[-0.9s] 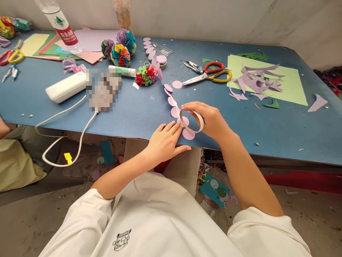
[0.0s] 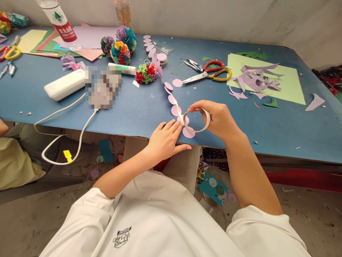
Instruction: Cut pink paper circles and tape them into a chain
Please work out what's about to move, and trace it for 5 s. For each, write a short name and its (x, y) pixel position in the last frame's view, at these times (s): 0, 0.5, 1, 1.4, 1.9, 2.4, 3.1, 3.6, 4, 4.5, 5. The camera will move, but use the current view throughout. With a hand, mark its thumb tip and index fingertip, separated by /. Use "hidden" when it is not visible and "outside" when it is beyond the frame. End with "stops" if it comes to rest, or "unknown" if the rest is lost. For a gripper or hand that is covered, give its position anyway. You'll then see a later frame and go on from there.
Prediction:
white tape roll: (197, 120) (201, 129) (201, 132) (205, 131) (212, 128) (213, 114) (221, 93) (224, 88) (225, 83) (223, 90) (227, 89)
chain of pink paper circles: (168, 89) (168, 88) (168, 87) (171, 86) (175, 98) (178, 96) (173, 98) (173, 96) (174, 98) (174, 98) (169, 81)
single pink paper circle: (177, 83) (177, 83) (177, 83) (177, 83) (181, 82) (182, 84) (180, 78) (182, 78) (185, 80) (183, 82) (199, 109)
left hand: (191, 145)/(181, 123) (190, 145)/(182, 123) (190, 144)/(182, 123) (188, 127)/(187, 117) (172, 87)/(174, 86) (179, 87)/(180, 86) (171, 84)/(177, 82) (175, 78)/(177, 79) (176, 79)/(179, 81) (178, 80)/(179, 82) unknown
right hand: (196, 112)/(187, 113) (198, 122)/(190, 122) (191, 121)/(187, 124) (192, 120)/(192, 121) (198, 116)/(197, 118) (199, 102)/(196, 105) (207, 83)/(200, 88) (206, 82)/(204, 84) (204, 82)/(208, 86) (209, 77)/(208, 86) (214, 74)/(210, 83)

